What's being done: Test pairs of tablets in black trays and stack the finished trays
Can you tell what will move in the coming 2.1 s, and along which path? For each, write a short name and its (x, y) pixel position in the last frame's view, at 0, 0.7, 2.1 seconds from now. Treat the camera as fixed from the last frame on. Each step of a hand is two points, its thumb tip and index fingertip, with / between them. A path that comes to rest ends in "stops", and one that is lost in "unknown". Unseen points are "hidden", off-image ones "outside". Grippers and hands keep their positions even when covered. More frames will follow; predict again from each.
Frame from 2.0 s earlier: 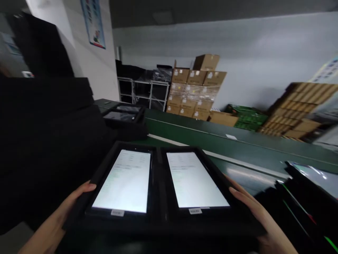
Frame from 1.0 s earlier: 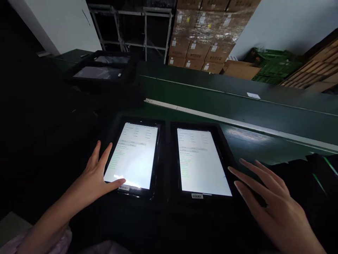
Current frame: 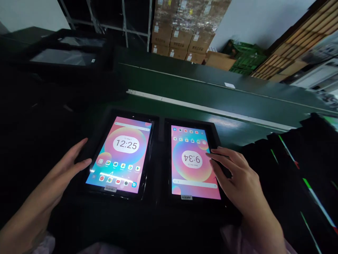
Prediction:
left hand: (92, 153)/(87, 139) (95, 163)/(91, 140) (78, 143)/(84, 135)
right hand: (213, 163)/(205, 157) (211, 142)/(207, 136) (205, 147)/(205, 136)

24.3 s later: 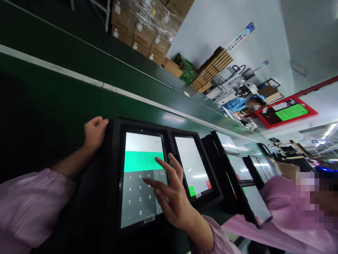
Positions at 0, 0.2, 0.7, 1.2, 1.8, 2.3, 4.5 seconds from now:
left hand: (109, 120)/(98, 127) (109, 120)/(98, 128) (109, 121)/(98, 128) (109, 121)/(99, 128) (101, 116)/(103, 124) (125, 141)/(111, 123) (129, 138)/(113, 118)
right hand: (159, 186)/(146, 179) (149, 190)/(136, 179) (173, 164)/(163, 160) (169, 166)/(159, 161) (176, 163)/(164, 161) (203, 178)/(191, 172) (217, 185)/(204, 183)

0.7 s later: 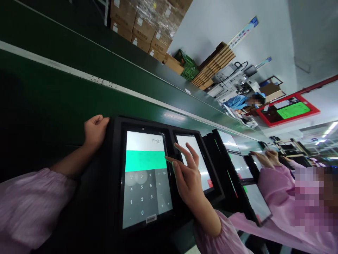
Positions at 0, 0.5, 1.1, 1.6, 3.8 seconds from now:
left hand: (109, 119)/(98, 126) (109, 119)/(99, 126) (101, 113)/(102, 122) (126, 140)/(111, 121) (129, 137)/(113, 116)
right hand: (175, 163)/(164, 159) (171, 165)/(160, 161) (179, 163)/(166, 161) (206, 178)/(193, 171) (220, 185)/(207, 182)

